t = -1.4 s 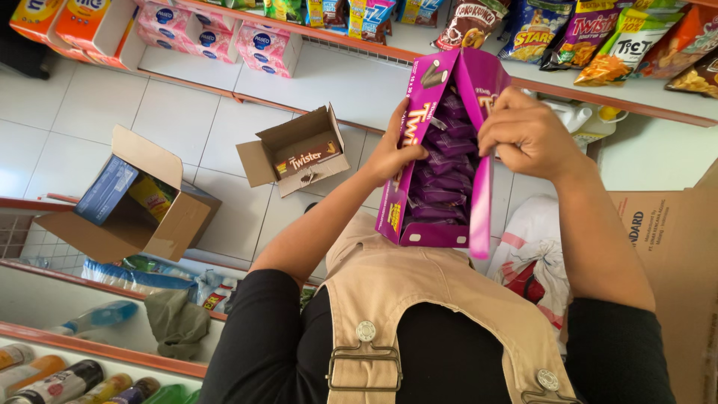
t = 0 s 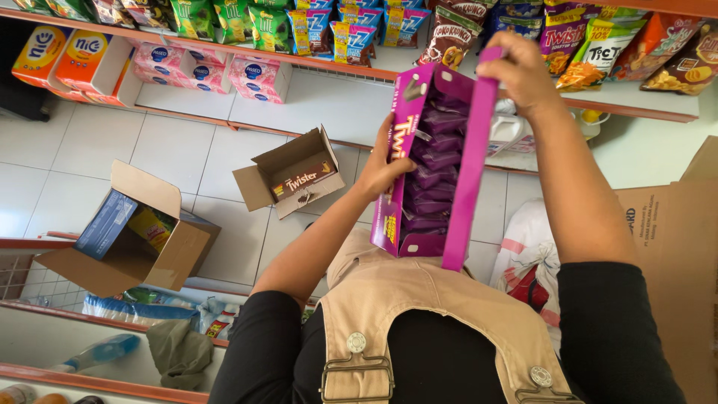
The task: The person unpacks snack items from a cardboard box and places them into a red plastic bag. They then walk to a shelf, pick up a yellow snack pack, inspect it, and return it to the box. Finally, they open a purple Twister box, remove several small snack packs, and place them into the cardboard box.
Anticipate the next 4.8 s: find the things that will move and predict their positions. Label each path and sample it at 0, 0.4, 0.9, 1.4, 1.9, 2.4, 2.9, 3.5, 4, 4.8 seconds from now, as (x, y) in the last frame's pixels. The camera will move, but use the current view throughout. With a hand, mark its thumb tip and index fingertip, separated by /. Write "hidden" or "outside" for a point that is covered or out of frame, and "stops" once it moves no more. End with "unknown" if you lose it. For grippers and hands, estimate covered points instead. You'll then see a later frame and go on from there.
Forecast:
purple Twister snack box: (433, 163) (419, 164) (423, 170) (411, 170) (416, 170) (411, 167) (430, 126) (443, 116) (431, 119) (423, 126)
left hand: (410, 166)/(390, 115) (382, 167)/(369, 125) (385, 166)/(380, 136) (370, 170)/(368, 145) (377, 172)/(371, 141) (375, 170)/(367, 139) (395, 124)/(379, 101) (401, 201)/(412, 177) (392, 198)/(399, 198) (410, 218)/(424, 207)
right hand: (481, 66)/(484, 61) (534, 95)/(552, 57) (542, 123)/(520, 106) (503, 153)/(507, 134) (469, 153)/(447, 169) (435, 181)/(438, 159) (472, 169)/(466, 146) (474, 170)/(469, 147) (464, 166)/(461, 142) (462, 170)/(459, 147)

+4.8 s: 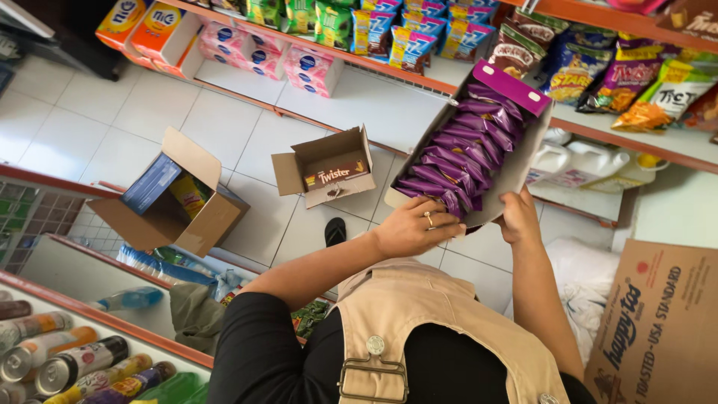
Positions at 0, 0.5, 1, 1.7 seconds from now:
left hand: (442, 236)/(459, 228) (429, 216)/(422, 203) (426, 216)/(428, 206) (421, 216)/(431, 209)
right hand: (502, 196)/(503, 172) (502, 188)/(498, 169) (499, 184)/(492, 167) (503, 180)/(498, 160)

